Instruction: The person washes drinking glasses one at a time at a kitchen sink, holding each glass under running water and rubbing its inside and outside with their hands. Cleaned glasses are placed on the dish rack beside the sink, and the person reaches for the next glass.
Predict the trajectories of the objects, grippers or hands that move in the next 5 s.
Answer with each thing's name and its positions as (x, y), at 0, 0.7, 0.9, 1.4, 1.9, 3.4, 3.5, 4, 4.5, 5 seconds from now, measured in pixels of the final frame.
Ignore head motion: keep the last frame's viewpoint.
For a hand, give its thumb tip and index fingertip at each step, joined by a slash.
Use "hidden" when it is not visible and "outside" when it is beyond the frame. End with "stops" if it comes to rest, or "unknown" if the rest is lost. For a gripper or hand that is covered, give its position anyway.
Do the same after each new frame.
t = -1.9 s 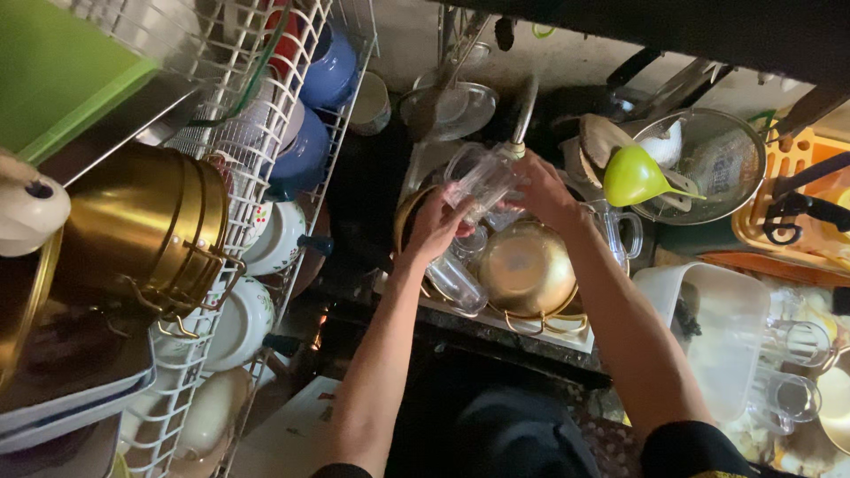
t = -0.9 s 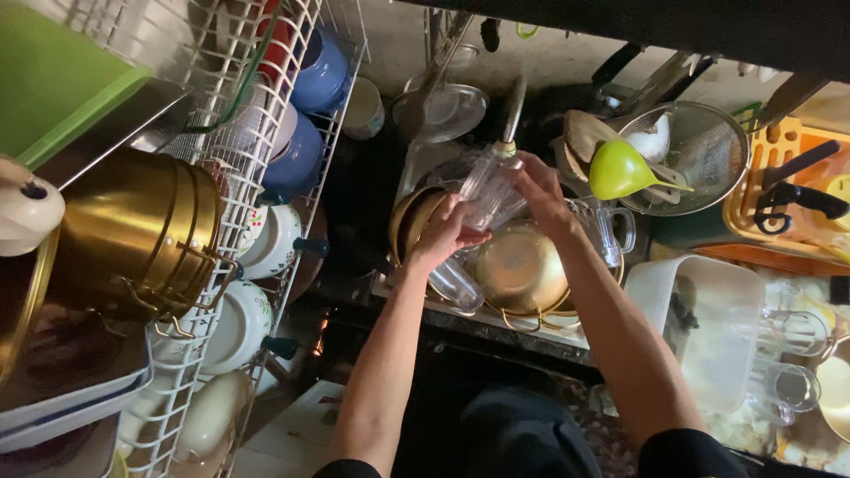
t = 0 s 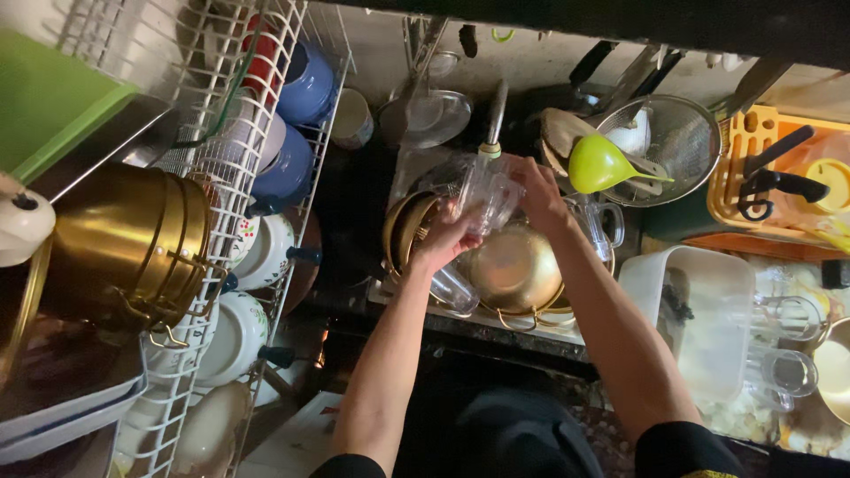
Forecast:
clear glass mug: (486, 194) (495, 202) (497, 200) (478, 202) (476, 214) (479, 179) (478, 178) (473, 192) stops
left hand: (486, 206)/(463, 192) (479, 188)/(478, 185) (483, 180)/(479, 171) (480, 179)/(501, 183) (455, 182)/(467, 191) (439, 197)/(435, 215) (435, 186)/(419, 215) (471, 175)/(443, 163) (476, 174)/(470, 176) (481, 188)/(462, 179)
right hand: (501, 178)/(496, 147) (484, 171)/(495, 171) (490, 167)/(491, 163) (499, 192)/(499, 169) (486, 232)/(498, 197) (455, 182)/(482, 156) (454, 183)/(480, 158) (466, 193)/(480, 149) (470, 152)/(475, 128) (465, 143)/(466, 141)

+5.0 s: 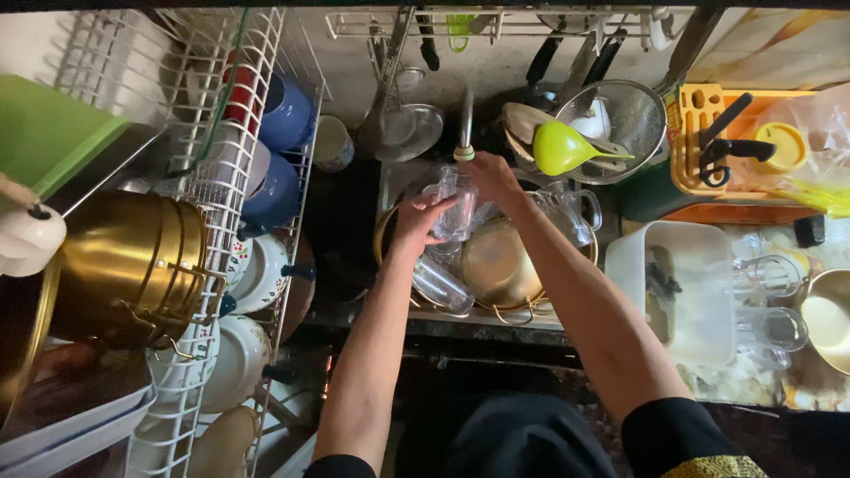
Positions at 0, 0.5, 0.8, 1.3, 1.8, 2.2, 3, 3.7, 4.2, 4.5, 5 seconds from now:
clear glass mug: (454, 202) (452, 200) (455, 199) (456, 209) (449, 215) (450, 199) (469, 197) (495, 206) (463, 184) (464, 168) (448, 172)
left hand: (463, 194)/(444, 189) (458, 197)/(445, 186) (462, 196)/(456, 191) (452, 233)/(431, 222) (434, 224)/(434, 224) (454, 213)/(432, 220) (425, 168)/(450, 167) (476, 163)/(481, 155) (428, 204)/(433, 200) (438, 235)/(445, 232) (430, 252)/(446, 258)
right hand: (441, 152)/(443, 151) (459, 152)/(446, 150) (474, 145)/(457, 148) (471, 155)/(452, 169) (453, 185)/(445, 181) (486, 154)/(469, 174) (448, 184)/(463, 163) (498, 200)/(492, 177) (442, 176)/(470, 136) (441, 166)/(481, 118) (447, 174)/(465, 130)

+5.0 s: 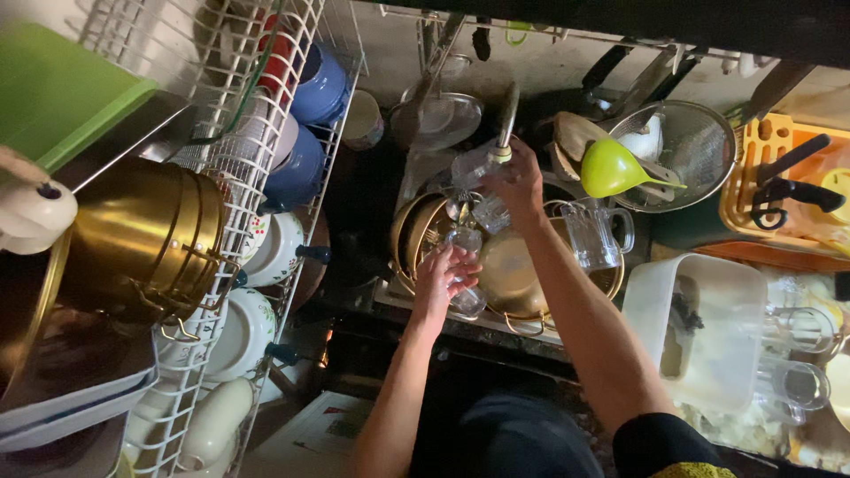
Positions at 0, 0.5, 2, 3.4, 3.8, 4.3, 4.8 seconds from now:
clear glass mug: (478, 167) (478, 181) (497, 202) (483, 235) (468, 219) (451, 216) (495, 198)
left hand: (447, 246)/(462, 254) (447, 245)/(461, 252) (485, 229)/(465, 197) (457, 230)/(431, 209) (487, 238)/(461, 195) (460, 237)/(424, 231) (477, 246)/(466, 236)
right hand: (477, 169)/(502, 125) (486, 160)/(477, 158) (484, 228)/(516, 175) (493, 188)/(470, 184) (490, 180)/(453, 182) (493, 197)/(470, 212) (492, 191)/(511, 166)

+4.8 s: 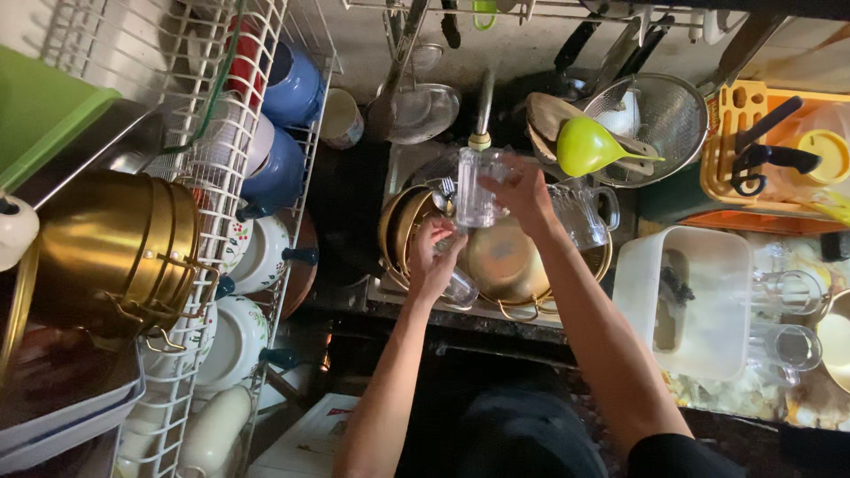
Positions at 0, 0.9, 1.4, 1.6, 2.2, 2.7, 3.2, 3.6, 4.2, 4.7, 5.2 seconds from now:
clear glass mug: (481, 187) (461, 205) (450, 206) (455, 214) (502, 222) (629, 266) (739, 306) (722, 317) (673, 305) (694, 305) (699, 309)
clear glass mug: (786, 292) (786, 292) (786, 292) (786, 292) (786, 292) (786, 292) (786, 292) (786, 292) (786, 292) (786, 292) (741, 272)
translucent white plastic tub: (684, 300) (684, 300) (684, 300) (684, 300) (684, 300) (684, 300) (684, 300) (640, 278) (647, 265) (670, 275) (670, 275)
left hand: (466, 236)/(454, 227) (475, 228)/(441, 201) (446, 208)/(433, 197) (449, 221)/(437, 204) (462, 251)/(463, 231) (605, 307)/(593, 272) (687, 360)/(661, 299) (634, 332)/(634, 317) (639, 326)/(632, 307) (692, 343)/(684, 283) (712, 341)/(706, 279)
right hand: (477, 180)/(494, 154) (476, 189)/(476, 196) (455, 210)/(445, 208) (459, 218)/(450, 219) (545, 237)/(530, 222) (663, 278)/(669, 256) (717, 323)/(765, 293) (699, 331)/(746, 304) (653, 326)/(688, 283) (680, 315)/(714, 275) (692, 283)/(735, 240)

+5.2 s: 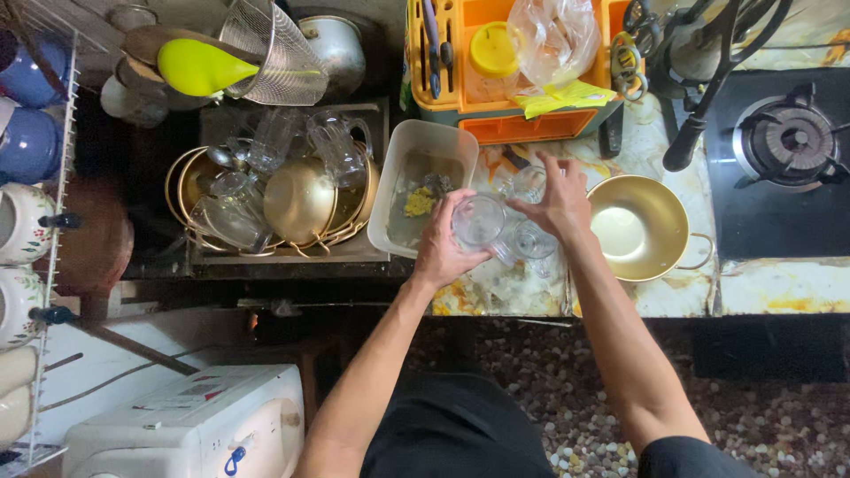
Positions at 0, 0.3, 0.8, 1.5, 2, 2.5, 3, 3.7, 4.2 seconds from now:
clear glass mug: (478, 222) (475, 196) (504, 172) (517, 167) (530, 166) (522, 152) stops
clear glass mug: (530, 183) (532, 179) (553, 165) (567, 157) (572, 141) stops
clear glass mug: (531, 239) (531, 239) (531, 239) (531, 239) (531, 239) (531, 239) (532, 240) (547, 210) (552, 199)
left hand: (499, 251)/(473, 191) (497, 223)/(466, 165) (495, 198)/(516, 156) (500, 200)/(511, 138) (511, 200)/(512, 145) (517, 232)/(507, 216) (524, 244)/(514, 221) (530, 214)/(528, 195) (530, 225)/(524, 204)
right hand: (511, 205)/(540, 156) (521, 199)/(531, 153) (570, 170)/(542, 149) (556, 175)/(569, 127) (525, 179)/(538, 154) (532, 154)/(537, 141) (534, 157)/(541, 142) (557, 217)/(564, 205) (558, 203)/(584, 182)

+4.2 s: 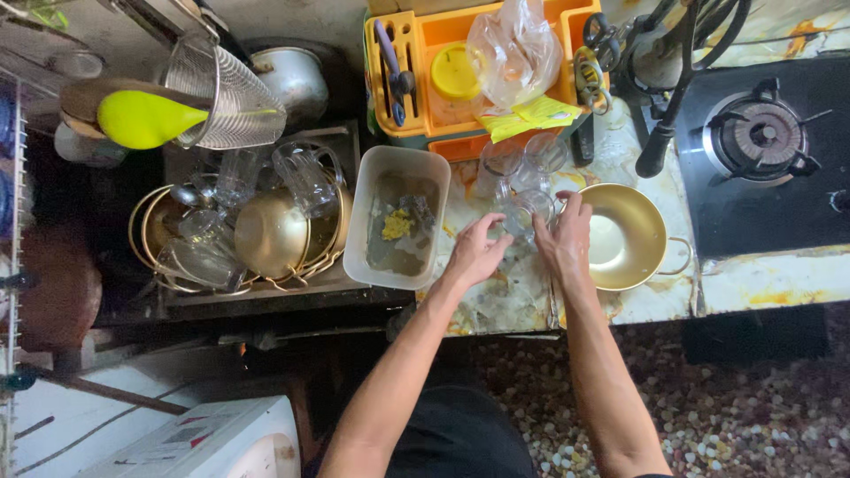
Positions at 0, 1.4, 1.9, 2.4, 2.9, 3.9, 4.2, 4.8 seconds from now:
clear glass mug: (305, 178) (338, 172) (253, 178) (221, 157) (212, 154) (250, 193) (241, 178) (231, 175)
left hand: (511, 236)/(503, 214) (328, 205)/(331, 202) (266, 205)/(283, 198) (253, 210)/(268, 205) (238, 172)/(253, 166) (241, 180)/(263, 187) (238, 185)/(236, 177) (281, 201)/(259, 185)
right hand: (536, 211)/(560, 189) (344, 204)/(365, 152) (280, 214)/(296, 169) (232, 183)/(246, 131) (227, 180)/(237, 130) (282, 213)/(284, 164) (289, 181)/(295, 158) (255, 148)/(265, 154)

